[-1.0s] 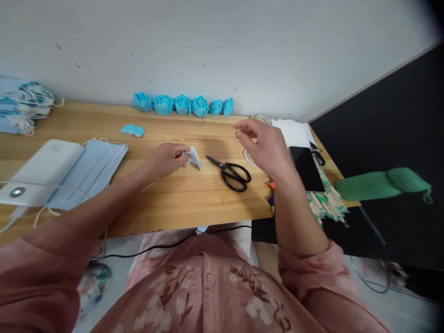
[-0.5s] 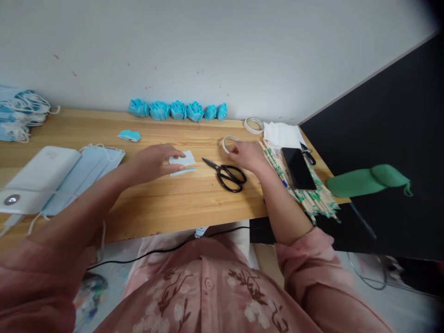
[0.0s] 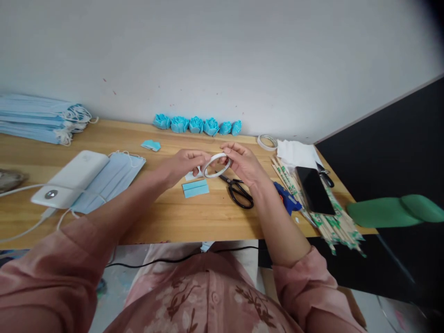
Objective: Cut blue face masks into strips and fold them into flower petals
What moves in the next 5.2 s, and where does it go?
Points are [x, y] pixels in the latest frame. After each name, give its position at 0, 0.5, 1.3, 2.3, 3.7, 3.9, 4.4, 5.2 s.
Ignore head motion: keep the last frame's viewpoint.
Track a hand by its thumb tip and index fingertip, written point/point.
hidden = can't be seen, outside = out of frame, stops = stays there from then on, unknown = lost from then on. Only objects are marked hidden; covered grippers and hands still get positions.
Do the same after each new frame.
thin white tape roll: [217, 166] [213, 161] [208, 161] [209, 160] [200, 147] [201, 149] [199, 150] [203, 157]
black scissors: [237, 190] [237, 190] [237, 190] [237, 190] [230, 189] [240, 187] [238, 200] [229, 198]
left hand: [213, 157]/[213, 167] [202, 160]/[202, 172] [199, 158]/[196, 172] [198, 157]/[200, 170] [200, 157]/[201, 168] [201, 161]/[204, 169] [192, 164]/[209, 162] [196, 171]/[215, 163]
right hand: [223, 150]/[222, 149] [228, 150]/[220, 159] [226, 152]/[219, 164] [228, 151]/[222, 161] [236, 195]/[233, 182] [239, 188]/[238, 172] [247, 212]/[221, 192] [233, 197]/[208, 199]

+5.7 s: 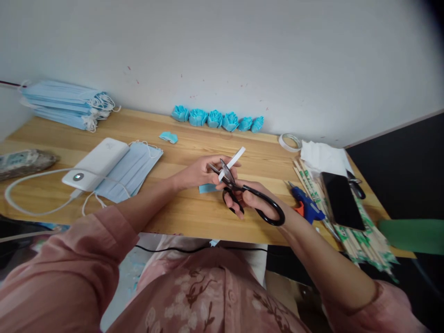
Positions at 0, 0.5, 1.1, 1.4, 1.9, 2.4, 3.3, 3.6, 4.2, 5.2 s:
thin white tape roll: [233, 160] [233, 160] [236, 154] [235, 152] [234, 152] [238, 154] [238, 154] [235, 154] [245, 157] [237, 162]
black scissors: [243, 193] [243, 192] [249, 188] [248, 200] [254, 195] [253, 190] [253, 191] [251, 199] [281, 214] [257, 215]
left hand: [222, 183]/[239, 174] [223, 183]/[238, 171] [228, 169]/[231, 174] [230, 163]/[228, 172] [224, 160]/[223, 172] [229, 168]/[225, 177] [229, 170]/[224, 178] [230, 166]/[225, 174] [236, 163]/[228, 171] [225, 171]/[215, 183]
right hand: [243, 193]/[217, 191] [243, 192]/[217, 191] [250, 184]/[224, 185] [246, 209]/[221, 203] [256, 195]/[230, 192] [254, 186]/[228, 188] [256, 183]/[226, 189] [249, 197]/[226, 201] [313, 216]/[252, 201] [279, 228]/[231, 209]

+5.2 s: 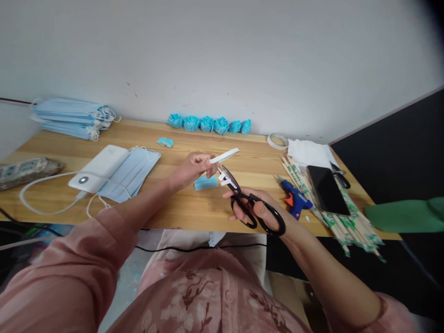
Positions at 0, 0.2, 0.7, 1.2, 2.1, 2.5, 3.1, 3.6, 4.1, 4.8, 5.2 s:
thin white tape roll: [224, 155] [223, 155] [224, 158] [224, 157] [224, 156] [225, 153] [221, 155] [220, 155] [221, 155] [216, 151] [219, 155]
black scissors: [244, 200] [244, 199] [240, 193] [240, 190] [239, 191] [236, 203] [243, 193] [245, 190] [239, 187] [240, 192] [238, 189]
left hand: [213, 162]/[208, 177] [213, 163]/[207, 176] [214, 167]/[215, 175] [215, 166]/[211, 176] [216, 164]/[211, 176] [220, 162]/[218, 169] [213, 159]/[207, 171] [213, 160]/[207, 173] [213, 164]/[209, 175] [206, 157]/[213, 171] [210, 162]/[216, 171]
right hand: [260, 205]/[223, 198] [258, 199]/[221, 195] [249, 191]/[216, 192] [245, 186]/[216, 188] [238, 187]/[217, 190] [235, 211]/[212, 202] [245, 188]/[221, 193] [243, 185]/[221, 190] [240, 184]/[217, 190] [241, 190]/[219, 198] [238, 186]/[215, 194]

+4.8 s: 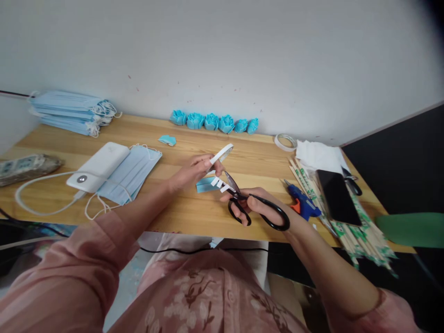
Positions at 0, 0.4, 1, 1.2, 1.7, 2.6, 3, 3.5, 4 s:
thin white tape roll: [221, 154] [225, 158] [231, 161] [231, 160] [233, 160] [233, 152] stops
black scissors: [246, 200] [244, 197] [240, 193] [240, 192] [239, 190] [243, 186] [244, 184] stops
left hand: [210, 160]/[217, 174] [214, 167]/[220, 175] [216, 175]/[222, 177] [213, 170]/[221, 174] [207, 152]/[218, 165] [221, 171]/[223, 174] [219, 171]/[221, 176] stops
right hand: [248, 199]/[223, 204] [244, 195]/[219, 200] [241, 189]/[214, 195] [241, 189]/[214, 193] [242, 183]/[214, 190] [249, 182]/[218, 186] [248, 180]/[219, 186] stops

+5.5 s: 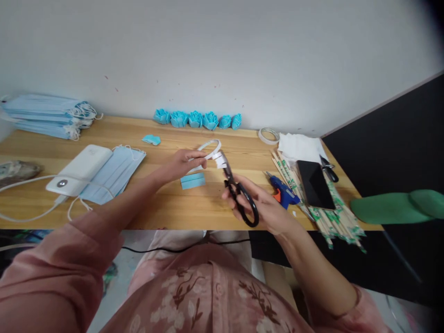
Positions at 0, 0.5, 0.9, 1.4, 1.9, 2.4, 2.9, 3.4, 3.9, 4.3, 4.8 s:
thin white tape roll: [209, 150] [232, 160] [232, 156] stops
black scissors: [237, 190] [267, 200] [237, 195] [231, 197] stops
white and blue mask piece: [195, 169] [195, 169] [195, 169] [193, 162] [186, 149] [187, 144] stops
left hand: [207, 159]/[205, 167] [229, 160]/[236, 153] [187, 151]/[190, 150] [192, 161]/[191, 160] [194, 152]/[190, 151] [196, 153]/[197, 146] [193, 150]/[191, 154] [192, 148]/[191, 154] [190, 146]/[192, 151] [182, 135]/[192, 152] [193, 152]/[191, 148]
right hand: [237, 196]/[225, 174] [272, 196]/[259, 193] [244, 192]/[239, 191] [227, 169]/[222, 166] [196, 148]/[195, 150] [203, 149]/[204, 153] [213, 146]/[207, 137] [202, 159]/[197, 154] [200, 158]/[197, 158] [201, 153]/[202, 155] [198, 154]/[202, 151]

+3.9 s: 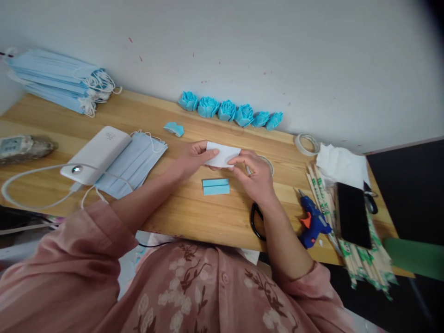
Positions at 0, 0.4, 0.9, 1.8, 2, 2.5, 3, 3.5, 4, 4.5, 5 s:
white and blue mask piece: [223, 155] [226, 154] [226, 153] [228, 156] [230, 167] [230, 173] [230, 174] [245, 189] [246, 188] [247, 189] [245, 186]
left hand: [222, 151]/[220, 154] [218, 139]/[222, 156] [222, 156]/[220, 150] [226, 159]/[215, 169] [227, 170]/[214, 176] [230, 174]/[212, 178] [233, 176]/[213, 181] [238, 189]/[225, 193] stops
right hand: [230, 166]/[227, 166] [232, 160]/[233, 162] [230, 161]/[232, 156] [228, 162]/[231, 144] [226, 164]/[231, 145] [237, 158]/[240, 146] [224, 123]/[217, 119] [182, 127]/[180, 126] [181, 133]/[178, 126] [178, 134]/[176, 125] [188, 120]/[179, 123]

